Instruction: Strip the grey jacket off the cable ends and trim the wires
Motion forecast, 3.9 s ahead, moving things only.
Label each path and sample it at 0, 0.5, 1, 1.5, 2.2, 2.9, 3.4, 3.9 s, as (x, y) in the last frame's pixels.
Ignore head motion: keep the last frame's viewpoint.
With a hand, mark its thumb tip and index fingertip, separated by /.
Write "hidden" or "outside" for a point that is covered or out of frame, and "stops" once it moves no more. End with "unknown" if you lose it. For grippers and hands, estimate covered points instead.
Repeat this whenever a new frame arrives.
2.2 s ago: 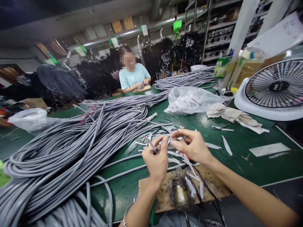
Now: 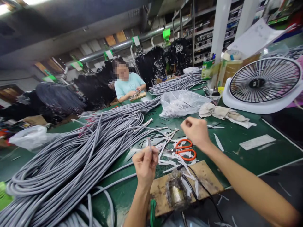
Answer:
grey cable: (150, 148) (162, 151) (153, 158) (163, 145) (165, 154) (160, 148) (156, 147) (159, 148)
thin black pick: (177, 138) (183, 135) (188, 130) (180, 137) (181, 144) (174, 145) (171, 148) (174, 138)
left hand: (150, 149)/(158, 150) (162, 140)/(166, 150) (139, 139)/(144, 145) (167, 144)/(168, 134) (166, 149)/(171, 145) (161, 147)/(163, 140) (155, 145)/(159, 142) (162, 149)/(162, 144)
right hand: (183, 124)/(183, 130) (171, 133)/(172, 138) (176, 127)/(175, 131) (170, 136)/(165, 141) (169, 142)/(180, 150) (164, 143)/(169, 154) (161, 146)/(163, 155) (165, 144)/(165, 146)

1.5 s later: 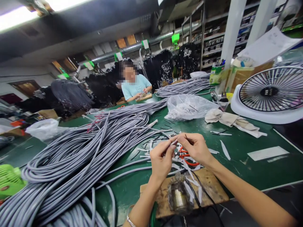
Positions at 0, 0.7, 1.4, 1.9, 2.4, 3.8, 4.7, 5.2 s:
grey cable: (169, 146) (171, 155) (166, 148) (162, 147) (165, 149) (167, 145) (155, 143) (153, 144)
thin black pick: (187, 139) (188, 146) (181, 147) (178, 150) (181, 140) (184, 140) (176, 147) hidden
left hand: (174, 146)/(175, 136) (172, 150)/(178, 146) (167, 147)/(169, 141) (162, 145)/(165, 143) (168, 150)/(169, 145) (170, 146)/(174, 146) (157, 139)/(159, 136) (154, 138)/(155, 134)
right hand: (177, 138)/(171, 142) (176, 143)/(186, 153) (171, 144)/(175, 155) (168, 147)/(169, 156) (171, 145)/(171, 148) (173, 143)/(175, 143) (168, 149)/(172, 154) (191, 151)/(186, 151)

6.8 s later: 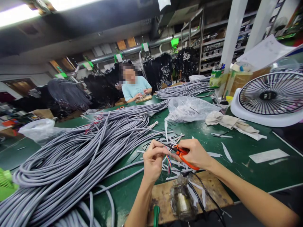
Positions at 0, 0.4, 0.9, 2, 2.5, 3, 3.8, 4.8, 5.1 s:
grey cable: (163, 155) (170, 145) (170, 146) (167, 153) (169, 148) (161, 154) (159, 147) outside hidden
orange-handled scissors: (183, 155) (190, 144) (187, 142) (186, 145) (187, 140) (181, 155) (186, 148) (190, 150) (189, 148)
left hand: (166, 150)/(171, 153) (175, 149)/(174, 140) (171, 144)/(173, 143) (166, 142)/(169, 144) (173, 149)/(172, 146) (162, 155)/(167, 159) (165, 145)/(160, 141) outside (120, 174)/(119, 168)
right hand: (172, 156)/(184, 156) (177, 145)/(184, 142) (176, 146)/(182, 144) (175, 145)/(182, 145) (177, 142)/(184, 143) (178, 153)/(179, 152) (180, 145)/(186, 152) (192, 139)/(189, 139) (193, 143)/(191, 143)

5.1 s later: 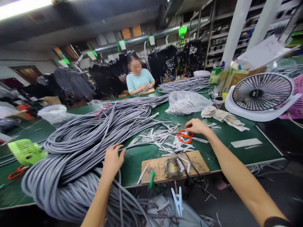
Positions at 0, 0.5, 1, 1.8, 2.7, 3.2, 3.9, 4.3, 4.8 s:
grey cable: hidden (113, 143) (127, 122) (162, 133) (161, 133) stops
thin black pick: hidden hidden hidden (177, 122) (174, 134) (172, 137) (174, 136) (172, 139) (173, 134)
left hand: (125, 150)/(124, 146) (119, 145)/(117, 143) (130, 125)/(131, 124) (164, 132)/(166, 131) (162, 133)/(165, 129) (163, 134)/(164, 132) (162, 135)/(163, 131) (162, 135)/(163, 134) (162, 135)/(164, 135)
right hand: (186, 130)/(184, 131) (169, 146)/(167, 148) (163, 139)/(160, 141) (166, 120)/(167, 126) (168, 131)/(168, 136) (166, 134)/(165, 136) (167, 132)/(168, 138) (166, 135)/(166, 138) (166, 132)/(168, 138)

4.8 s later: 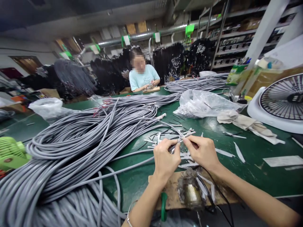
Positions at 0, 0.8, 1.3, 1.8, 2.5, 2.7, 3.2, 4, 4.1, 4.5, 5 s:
grey cable: (176, 144) (177, 142) (181, 143) (177, 141) (178, 146) (176, 145) (166, 133) (177, 140) stops
thin black pick: (193, 144) (202, 138) (200, 137) hidden hidden hidden hidden (196, 149) (196, 149) (198, 149) (195, 148)
left hand: (178, 144)/(180, 144) (181, 141)/(182, 142) (184, 145)/(185, 146) (179, 142)/(182, 141) (182, 144)/(182, 145) (179, 141)/(180, 143) (172, 136)/(173, 137) (178, 143)/(180, 138) (179, 143)/(181, 138) (180, 144)/(182, 140) (178, 142)/(180, 139)
right hand: (183, 141)/(185, 148) (189, 137)/(195, 143) (189, 137)/(192, 134) (189, 143)/(189, 145) (183, 153)/(181, 153) (182, 152)/(180, 152) (184, 175)/(178, 175) (188, 143)/(185, 145) (187, 142)/(185, 145) (185, 144)/(184, 150) (186, 142)/(184, 147)

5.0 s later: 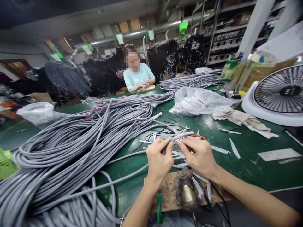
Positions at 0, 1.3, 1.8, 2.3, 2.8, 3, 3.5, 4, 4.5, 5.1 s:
left hand: (171, 142)/(174, 139) (174, 145)/(176, 140) (173, 143)/(177, 144) (175, 145)/(177, 149) (172, 144)/(173, 138) (171, 143)/(172, 136) (170, 144)/(173, 136) (173, 147)/(176, 139) (175, 147)/(178, 140) (170, 141)/(172, 139)

